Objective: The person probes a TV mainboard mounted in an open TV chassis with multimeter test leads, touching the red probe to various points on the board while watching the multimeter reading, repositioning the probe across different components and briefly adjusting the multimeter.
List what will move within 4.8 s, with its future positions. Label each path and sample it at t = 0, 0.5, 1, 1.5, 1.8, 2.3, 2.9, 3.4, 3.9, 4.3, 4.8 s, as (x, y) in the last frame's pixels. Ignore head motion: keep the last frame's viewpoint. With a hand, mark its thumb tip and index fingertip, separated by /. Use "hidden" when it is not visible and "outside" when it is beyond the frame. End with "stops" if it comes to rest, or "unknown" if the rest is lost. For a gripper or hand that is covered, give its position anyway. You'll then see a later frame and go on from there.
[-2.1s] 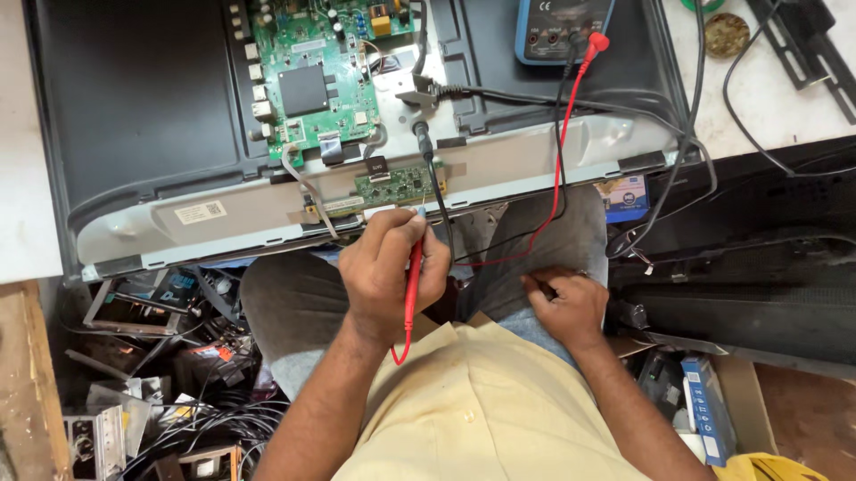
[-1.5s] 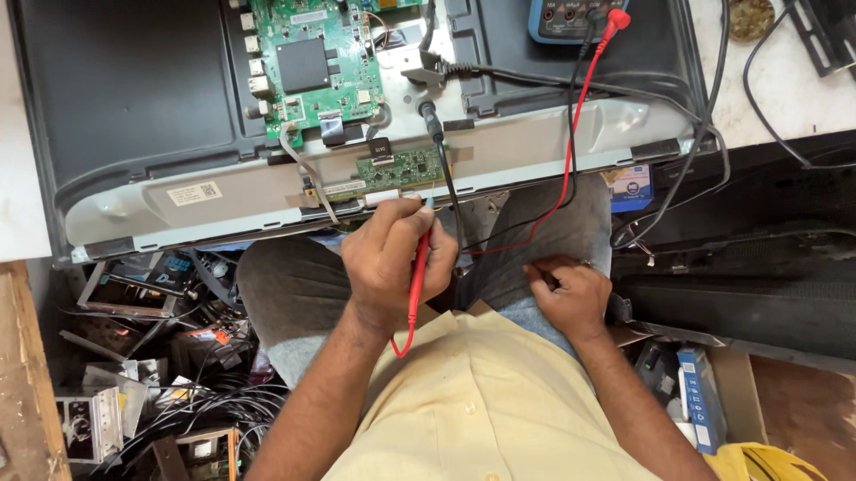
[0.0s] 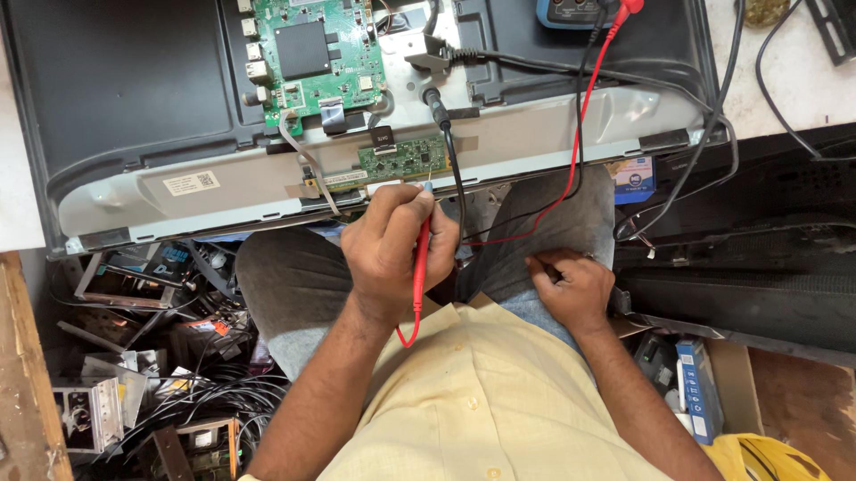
red multimeter test probe: (421, 250) (421, 240) (416, 234) (413, 233) (407, 229) (390, 291) (381, 298) (174, 276) (71, 172) (111, 160) (118, 141)
left hand: (435, 203)/(429, 197) (436, 194)/(428, 187) (430, 187)/(421, 183) (427, 187)/(417, 183) (421, 180)/(413, 176) (403, 241)/(395, 239) (398, 245)/(389, 243) (215, 224)/(203, 215) (118, 148)/(121, 129) (161, 137)/(158, 135) (168, 125)/(179, 123)
right hand: (531, 260)/(539, 259) (529, 256)/(537, 254) (524, 252)/(531, 251) (524, 255)/(533, 253) (522, 253)/(530, 252) (505, 290)/(514, 285) (505, 292)/(512, 288) stops

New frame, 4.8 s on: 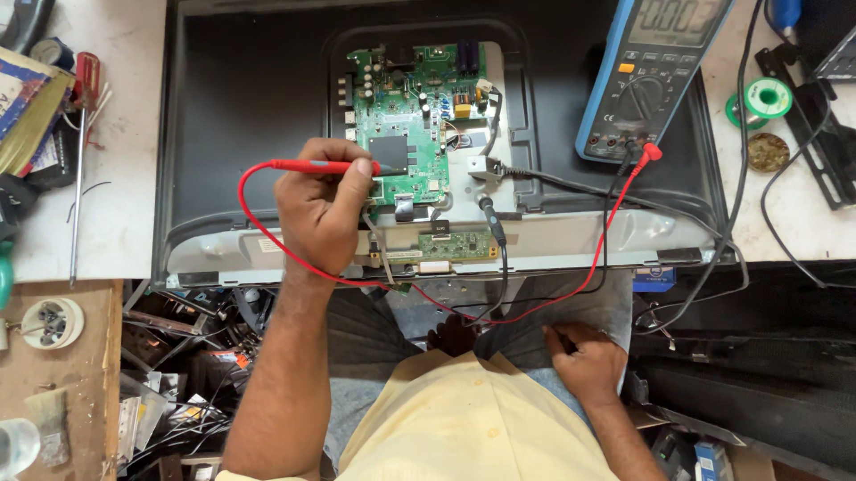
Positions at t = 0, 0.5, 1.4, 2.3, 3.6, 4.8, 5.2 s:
red multimeter test probe: (332, 167) (341, 180) (310, 194) (317, 202) (325, 183) (330, 175) (331, 174)
left hand: (364, 161)/(367, 160) (367, 176)/(370, 174) (339, 181)/(341, 186) (342, 191)/(345, 196) (354, 173)/(355, 177) (357, 165)/(357, 168) (359, 165)/(359, 168)

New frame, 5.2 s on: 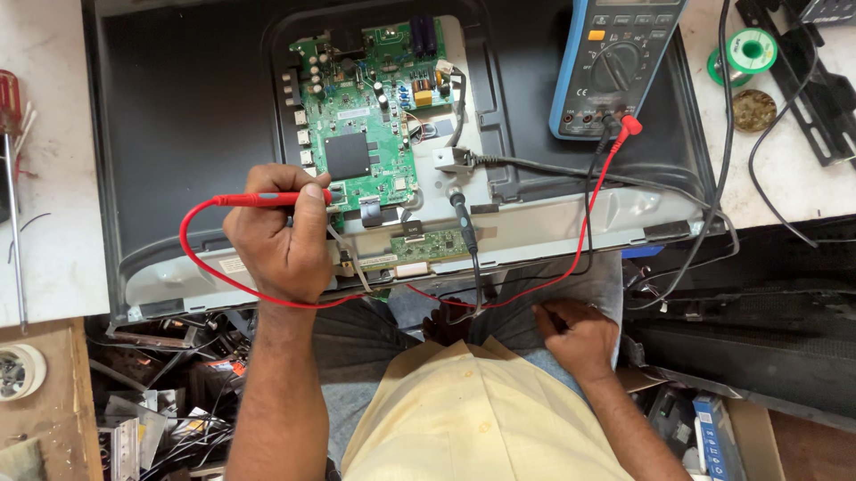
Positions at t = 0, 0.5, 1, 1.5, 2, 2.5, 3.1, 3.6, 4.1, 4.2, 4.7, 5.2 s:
red multimeter test probe: (278, 199) (273, 208) (272, 217) (273, 222) (273, 221) (277, 215) (290, 227) (304, 227) (304, 224) (305, 224) (310, 219) (310, 217)
left hand: (309, 184)/(310, 188) (303, 190)/(306, 192) (306, 188)/(303, 193) (306, 194)/(304, 199) (308, 197)/(309, 201) (307, 198)/(308, 200) (319, 206)/(320, 198) (332, 208)/(335, 201) (330, 208)/(333, 201) (332, 207)/(336, 200) stops

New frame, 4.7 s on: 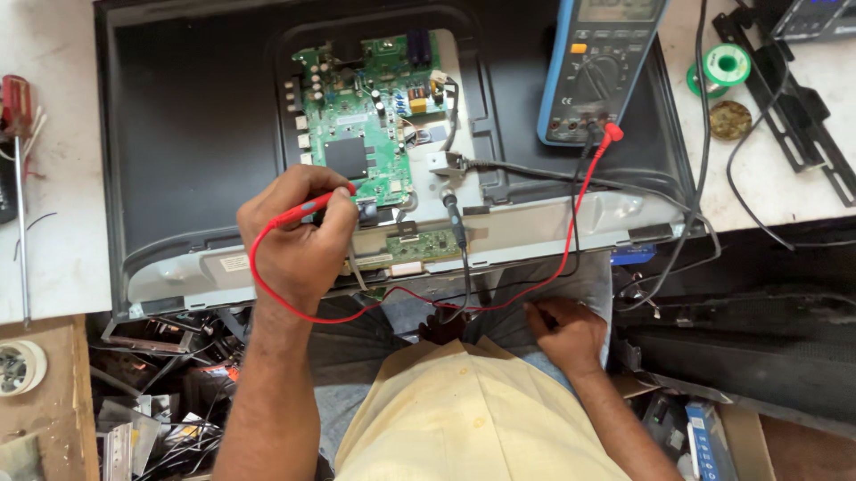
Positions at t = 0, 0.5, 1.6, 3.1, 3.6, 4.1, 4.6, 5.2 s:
red multimeter test probe: (314, 204) (315, 202) (312, 207) (327, 203) (223, 173) (294, 153) (305, 150) (310, 147)
left hand: (338, 191)/(342, 185) (340, 190)/(341, 186) (334, 193)/(338, 189) (354, 191)/(353, 189) (242, 147)/(243, 142) (309, 131)/(307, 117) (321, 136)/(320, 119) (325, 134)/(325, 115)

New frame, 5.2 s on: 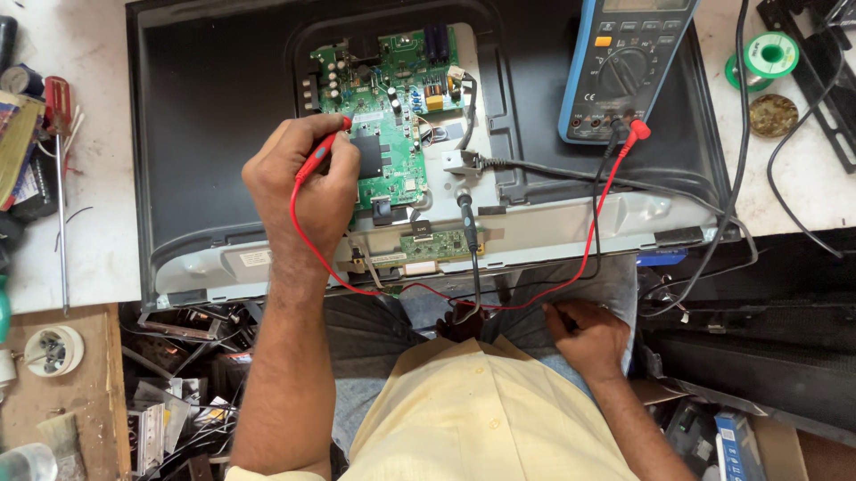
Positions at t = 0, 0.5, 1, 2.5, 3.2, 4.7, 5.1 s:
red multimeter test probe: (322, 148) (326, 150) (326, 150) (327, 151) (327, 150) (328, 152) (338, 140)
left hand: (338, 135)/(338, 117) (338, 133)/(340, 118) (342, 135)/(344, 118) (341, 135)/(341, 117) (340, 135)/(342, 116) (341, 136)/(344, 118) (356, 126)/(358, 103)

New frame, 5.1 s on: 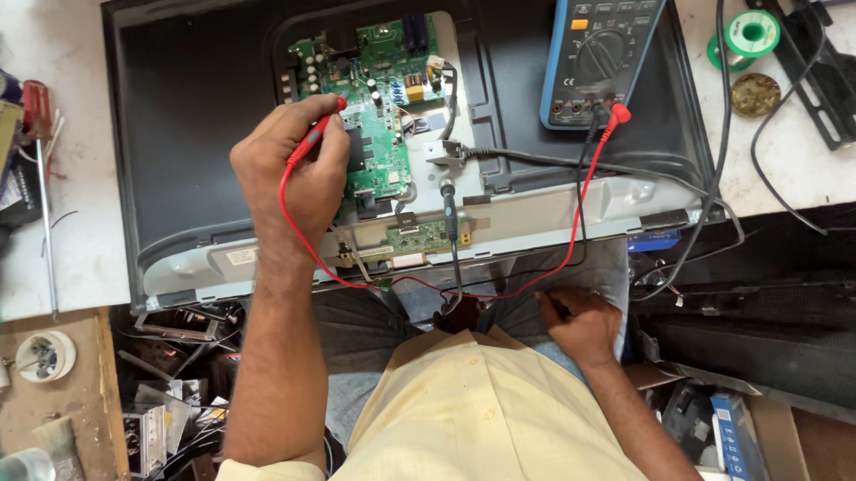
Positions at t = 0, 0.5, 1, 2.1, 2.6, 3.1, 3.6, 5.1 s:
red multimeter test probe: (316, 132) (314, 130) (315, 130) (300, 126) (298, 127) (297, 128) (325, 272) (322, 310)
left hand: (333, 118)/(334, 94) (329, 115)/(331, 94) (330, 118)/(334, 95) (315, 108)/(314, 87) (313, 108)/(311, 88) (314, 108)/(313, 88) (339, 250)/(332, 234) (340, 286)/(325, 273)

